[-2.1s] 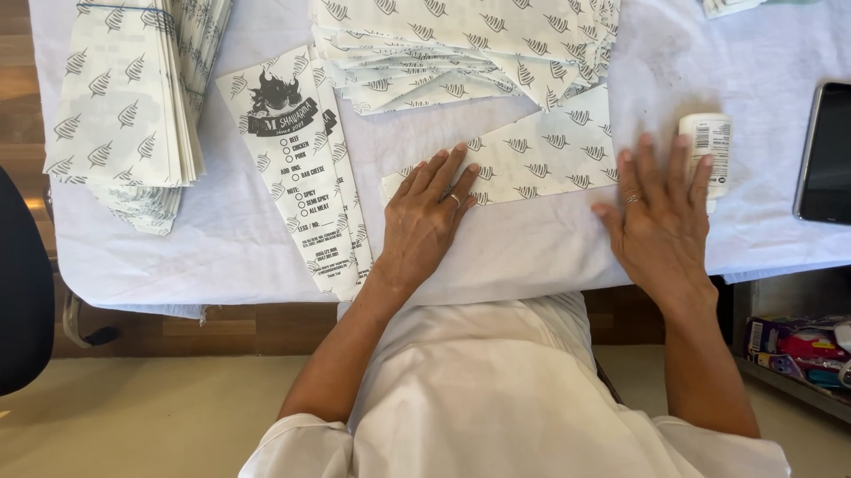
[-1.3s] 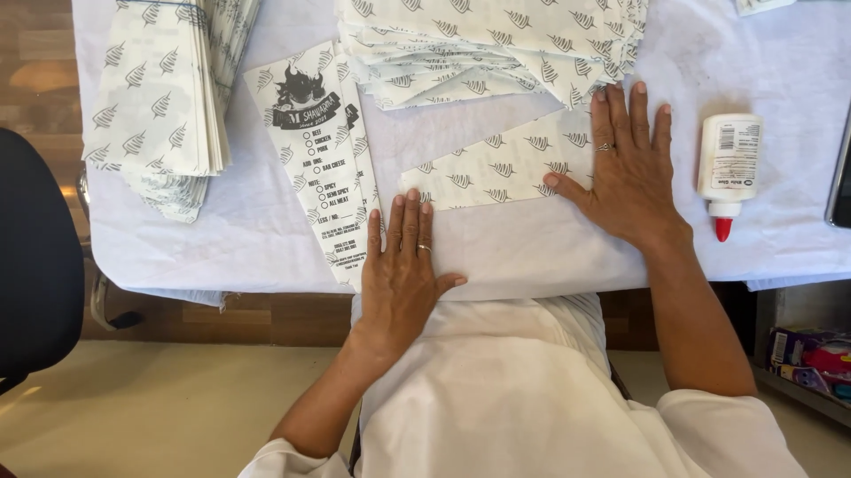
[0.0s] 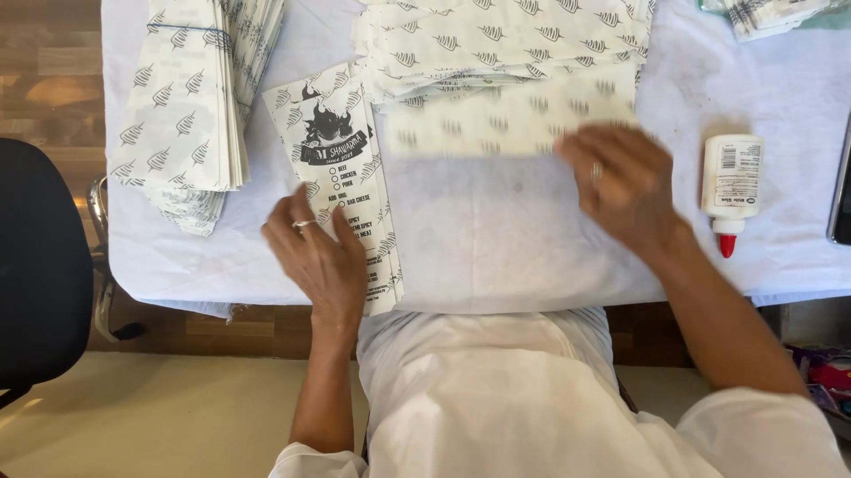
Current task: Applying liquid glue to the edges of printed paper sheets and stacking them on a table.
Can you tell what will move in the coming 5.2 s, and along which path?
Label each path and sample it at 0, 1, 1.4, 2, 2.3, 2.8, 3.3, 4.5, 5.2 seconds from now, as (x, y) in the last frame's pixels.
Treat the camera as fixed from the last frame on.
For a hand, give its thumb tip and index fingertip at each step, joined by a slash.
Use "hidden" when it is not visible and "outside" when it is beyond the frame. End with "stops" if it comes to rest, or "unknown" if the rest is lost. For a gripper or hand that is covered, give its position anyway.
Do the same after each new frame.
white glue bottle with red tip: (731, 183) (687, 210) (694, 200) (653, 205) (530, 212) (566, 192) (724, 188) stops
leaf-printed paper wrapper: (519, 119) (544, 180) (542, 181) (541, 183) (531, 176) (518, 176) (531, 182) (552, 262) (326, 172)
leaf-printed paper wrapper: hidden hidden hidden hidden hidden hidden hidden (501, 45) (540, 177)
left hand: (337, 208)/(310, 185) (491, 190)/(485, 194) (490, 184)/(482, 191) (489, 177)/(484, 186) (486, 173)/(485, 176) (493, 193)/(487, 189) (495, 247)/(509, 219) (503, 284)/(494, 271) (474, 215)/(472, 193)
right hand: (568, 143)/(560, 149) (655, 222)/(699, 212) (664, 209)/(705, 194) (630, 213)/(667, 198) (514, 228)/(544, 203) (555, 205)/(587, 176) (613, 213)/(622, 173) (538, 78)/(531, 34) (699, 198)/(764, 152)

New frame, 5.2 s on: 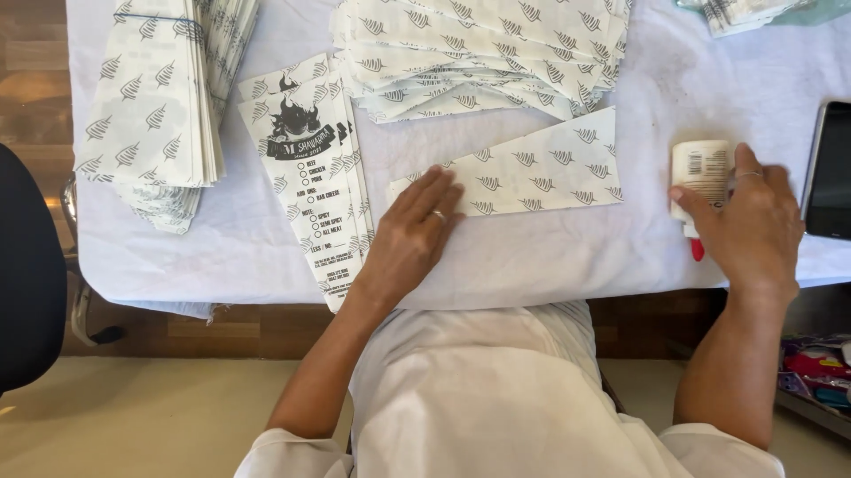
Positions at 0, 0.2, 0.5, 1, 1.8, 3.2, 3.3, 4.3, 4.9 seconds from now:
white glue bottle with red tip: (701, 183) (713, 198) (695, 191) (665, 189) (571, 197) (696, 179) (696, 179) (696, 179) (697, 173)
leaf-printed paper wrapper: (521, 173) (521, 175) (523, 175) (523, 172) (519, 169) (518, 172) (517, 175) (444, 188) (312, 171)
leaf-printed paper wrapper: hidden hidden hidden hidden hidden hidden hidden (485, 34) (519, 175)
left hand: (457, 211)/(454, 189) (473, 210)/(469, 197) (458, 181)/(452, 187) (455, 175)/(453, 183) (450, 166)/(446, 179) (433, 239)/(457, 211) (418, 243)/(443, 212) (397, 244)/(382, 219) (446, 211)/(436, 199)
right hand: (678, 193)/(740, 147) (693, 193)/(720, 177) (680, 200)/(730, 178) (649, 196)/(692, 181) (562, 206)/(596, 187) (482, 269)/(507, 195) (518, 261)/(548, 192) (540, 68)/(528, 45) (680, 196)/(731, 156)

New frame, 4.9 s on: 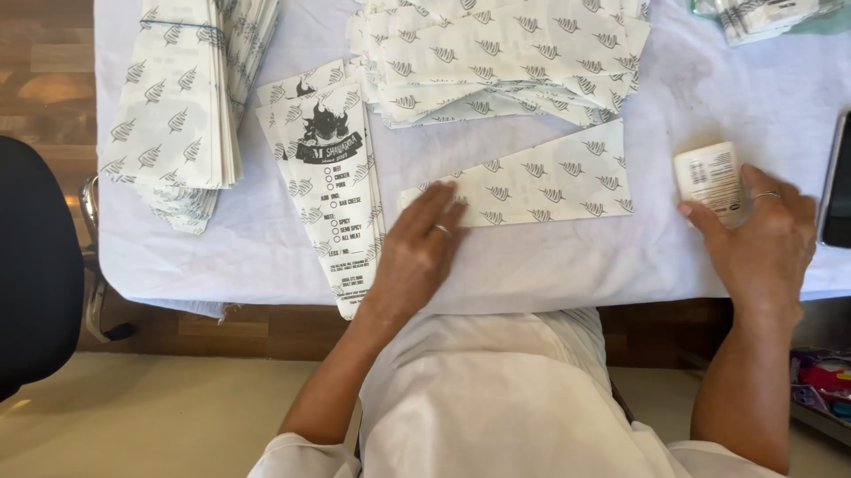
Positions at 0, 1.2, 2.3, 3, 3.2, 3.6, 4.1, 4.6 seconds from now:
white glue bottle with red tip: (710, 183) (706, 199) (475, 212) (707, 181) (712, 200) stops
leaf-printed paper wrapper: (532, 183) (536, 179) (532, 169) (528, 185) (525, 186) (529, 186) (525, 187) (542, 265)
left hand: (458, 218)/(449, 206) (459, 186)/(452, 196) (456, 172)/(455, 176) (459, 240)/(479, 225) (453, 243)/(475, 226) (425, 246)/(417, 237) (527, 275)/(513, 220) (519, 305)/(514, 260)
right hand: (693, 207)/(746, 167) (676, 208)/(721, 194) (471, 232)/(490, 206) (653, 203)/(658, 179) (528, 264)/(530, 216) (613, 245)/(628, 209) (603, 200)/(609, 189) (522, 100)/(526, 46)

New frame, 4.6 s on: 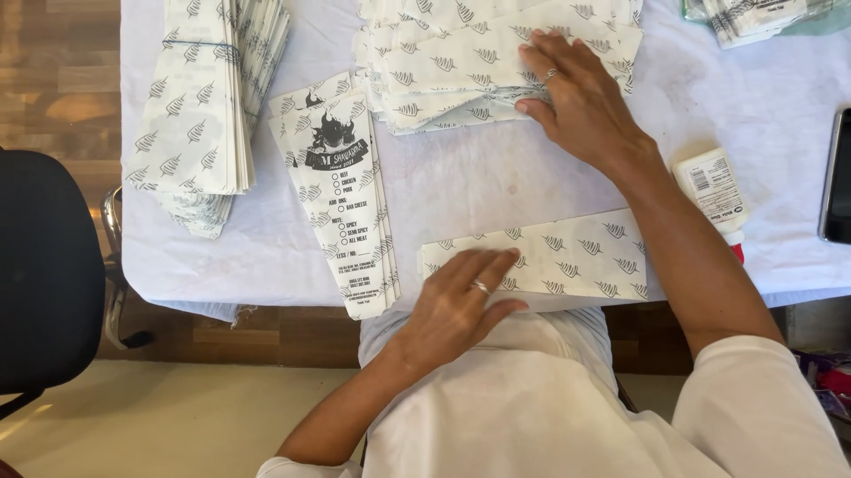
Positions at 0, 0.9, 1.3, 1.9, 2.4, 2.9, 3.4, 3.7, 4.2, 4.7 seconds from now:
white glue bottle with red tip: (711, 195) (709, 187) (768, 188) (631, 202) (769, 189) (675, 190) (504, 209) (572, 194) (735, 186) (735, 186)
leaf-printed paper wrapper: (545, 260) (329, 172) stops
leaf-printed paper wrapper: (505, 56) (553, 171) (552, 170) (545, 176) (552, 177) (550, 177) (552, 167) (537, 176) (549, 175) (537, 209)
left hand: (523, 299)/(517, 255) (319, 217)/(301, 195) (498, 211)/(503, 178) (478, 194)/(477, 198) (475, 183)/(469, 193) (475, 182)/(469, 190) (473, 177)/(474, 180) (481, 194)/(477, 185) (483, 220)/(500, 212) (478, 243)/(494, 234)
right hand: (525, 102)/(526, 51) (695, 186)/(725, 165) (745, 197)/(763, 183) (614, 219)/(646, 200) (749, 193)/(789, 184) (659, 201)/(693, 183) (500, 225)/(522, 201) (574, 209)/(598, 187) (690, 186)/(683, 181) (525, 234)/(522, 204)

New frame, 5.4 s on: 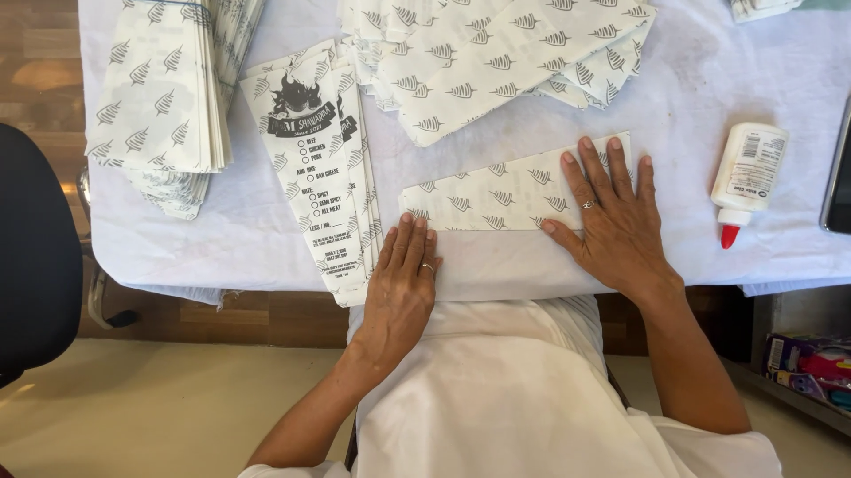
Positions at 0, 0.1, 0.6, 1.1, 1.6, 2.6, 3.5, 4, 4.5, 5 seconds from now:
leaf-printed paper wrapper: (525, 193) (526, 192) (527, 194) (527, 194) (527, 194) (528, 194) (536, 188) (541, 205) (539, 216) (349, 147)
leaf-printed paper wrapper: hidden hidden hidden hidden hidden hidden hidden (522, 52) (525, 57) (563, 156)
left hand: (436, 257)/(431, 234) (428, 252)/(427, 234) (422, 233)/(427, 229) (420, 229)/(425, 228) (419, 231)/(423, 230) (454, 236)/(459, 229) (536, 250)/(479, 171) (538, 286)/(549, 208) (538, 282)/(552, 231) (308, 195)/(283, 169)
right hand: (545, 223)/(565, 158) (546, 223)/(566, 158) (547, 226)/(567, 158) (549, 226)/(566, 158) (551, 225)/(567, 157) (512, 225)/(502, 187) (552, 218)/(581, 136) (557, 109)/(568, 67) (541, 81)/(532, 58) (565, 177)/(555, 168)

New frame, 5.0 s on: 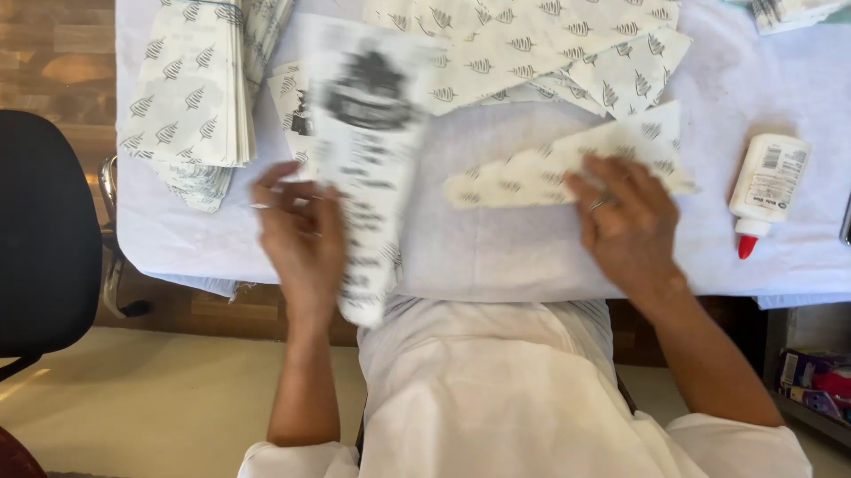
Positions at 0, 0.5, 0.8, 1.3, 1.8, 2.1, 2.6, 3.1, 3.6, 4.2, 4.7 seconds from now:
white glue bottle with red tip: (767, 183) (764, 186) (838, 196) (667, 229) (802, 233) (754, 229) (609, 219) (512, 214) (764, 183) (773, 192) (773, 192)
leaf-printed paper wrapper: (368, 153) (328, 158) stops
leaf-printed paper wrapper: (578, 166) (573, 193) (574, 191) (580, 194) (580, 192) (581, 192) (569, 182) (564, 174) (567, 194) (560, 187) (562, 188)
left hand: (329, 198)/(306, 172) (446, 208)/(455, 192) (527, 222)/(525, 207) (509, 193)/(488, 199) (509, 186)/(493, 190) (510, 184)/(488, 191) (499, 174)/(494, 177) (501, 171)/(495, 175) (507, 230)/(506, 224) (490, 219)/(500, 216) (490, 219)/(501, 217)
right hand: (580, 186)/(569, 178) (735, 208)/(798, 166) (792, 200)/(835, 183) (645, 239)/(681, 225) (780, 235)/(828, 226) (731, 230)/(772, 219) (590, 233)/(620, 212) (506, 228)/(526, 208) (763, 162)/(773, 160) (614, 226)/(612, 225) (616, 225)/(615, 228)

